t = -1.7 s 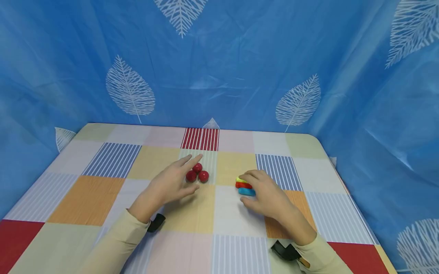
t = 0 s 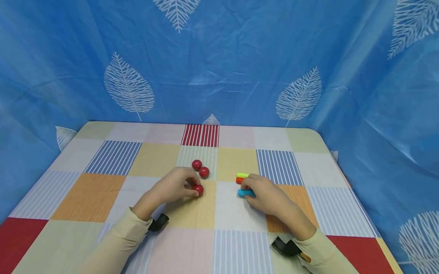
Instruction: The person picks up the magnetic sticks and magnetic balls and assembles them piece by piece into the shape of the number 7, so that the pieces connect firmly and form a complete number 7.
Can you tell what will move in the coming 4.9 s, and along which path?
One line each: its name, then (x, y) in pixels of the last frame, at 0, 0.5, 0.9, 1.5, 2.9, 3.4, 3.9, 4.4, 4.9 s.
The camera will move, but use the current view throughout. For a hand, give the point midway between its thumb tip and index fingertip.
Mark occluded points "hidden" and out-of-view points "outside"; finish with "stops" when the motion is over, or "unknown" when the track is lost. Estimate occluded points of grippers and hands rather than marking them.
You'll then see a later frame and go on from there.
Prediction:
red magnetic ball: (198, 191) (201, 197) (201, 198) (205, 202) stops
blue magnetic stick: (246, 193) (240, 195) (234, 195) (223, 201) stops
left hand: (201, 192) (202, 198) (201, 200) (204, 204) stops
right hand: (245, 195) (240, 196) (233, 197) (221, 203) (234, 182) (217, 175) (206, 174) (206, 176) (208, 179)

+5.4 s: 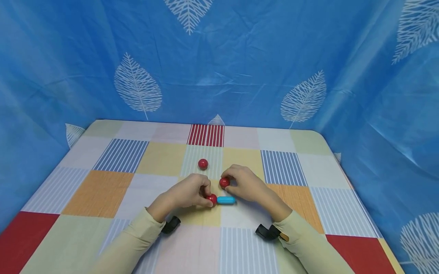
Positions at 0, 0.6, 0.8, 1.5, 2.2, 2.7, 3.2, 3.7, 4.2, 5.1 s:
red magnetic ball: (224, 183) (238, 189) (241, 192) (242, 200) stops
red magnetic stick: (249, 181) (249, 181) (249, 181) (249, 181) (251, 180) (251, 183) (253, 189) (256, 197) (253, 213) (244, 216)
right hand: (225, 184) (239, 191) (243, 194) (242, 202) (254, 183) (250, 185) (253, 191) (257, 201) (253, 214) (245, 216)

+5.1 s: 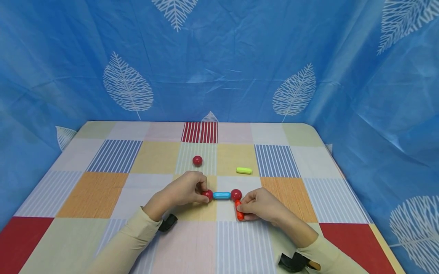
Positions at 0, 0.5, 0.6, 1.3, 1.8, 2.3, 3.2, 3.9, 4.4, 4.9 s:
yellow magnetic stick: (244, 170) (244, 170) (244, 170) (244, 170) (244, 170) (243, 173) (251, 186) (249, 202) (244, 225) (239, 232)
right hand: (240, 210) (238, 212) (238, 211) (248, 191) (248, 171) (242, 174) (249, 188) (250, 207) (247, 224) (241, 233)

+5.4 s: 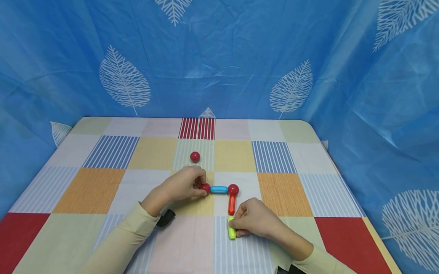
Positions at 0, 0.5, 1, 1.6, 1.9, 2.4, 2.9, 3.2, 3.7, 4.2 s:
yellow magnetic stick: (232, 228) (232, 226) (231, 225) (227, 223) (228, 224) (228, 224) (226, 223) (223, 225) (223, 220) (216, 212)
left hand: (206, 191) (206, 190) (206, 191) (206, 191) (207, 188) (224, 204) (228, 224) (225, 225) (219, 222) (214, 215)
right hand: (234, 227) (234, 223) (234, 220) (233, 221) (239, 210) (243, 194) (239, 193) (238, 195) (231, 201) (231, 200)

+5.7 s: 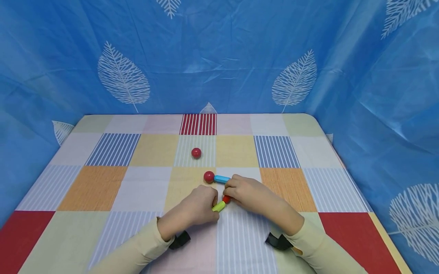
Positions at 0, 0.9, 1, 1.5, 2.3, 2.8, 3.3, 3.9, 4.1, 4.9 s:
red magnetic ball: (209, 177) (213, 176) (213, 177) (214, 177) (213, 177) (213, 177) (213, 177) (213, 175) (213, 173) (213, 166)
red magnetic ball: (196, 153) (196, 153) (196, 153) (196, 153) (196, 153) (195, 157) (195, 165) (201, 184) (207, 191) (212, 197)
blue magnetic stick: (222, 180) (227, 178) (227, 179) (227, 178) (227, 178) (227, 178) (227, 178) (227, 175) (227, 173) (225, 166)
red magnetic stick: (227, 199) (232, 197) (234, 197) (237, 195) (237, 195) (237, 195) hidden hidden hidden hidden
yellow magnetic stick: (218, 207) (227, 207) (228, 210) (233, 208) (233, 209) (233, 209) (232, 209) (229, 206) (229, 202) (224, 189)
left hand: (214, 213) (223, 209) (221, 205) (211, 193) (198, 153) (197, 158) (199, 166) (204, 187) (210, 193) (215, 200)
right hand: (229, 197) (233, 197) (235, 196) (237, 195) (237, 196) (237, 197) (234, 204) (233, 201) (232, 198) (228, 184)

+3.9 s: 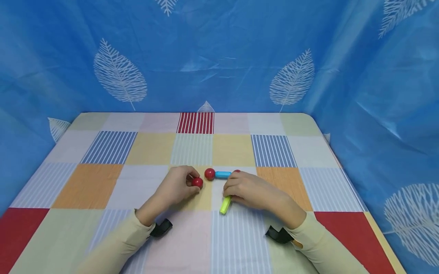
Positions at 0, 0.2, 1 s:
red magnetic ball: (198, 183) (203, 190) (208, 196)
blue magnetic stick: (223, 174) (224, 172) (221, 165)
yellow magnetic stick: (225, 205) (225, 201) (220, 188)
left hand: (200, 186) (206, 192) (211, 198)
right hand: (229, 200) (228, 196) (224, 183)

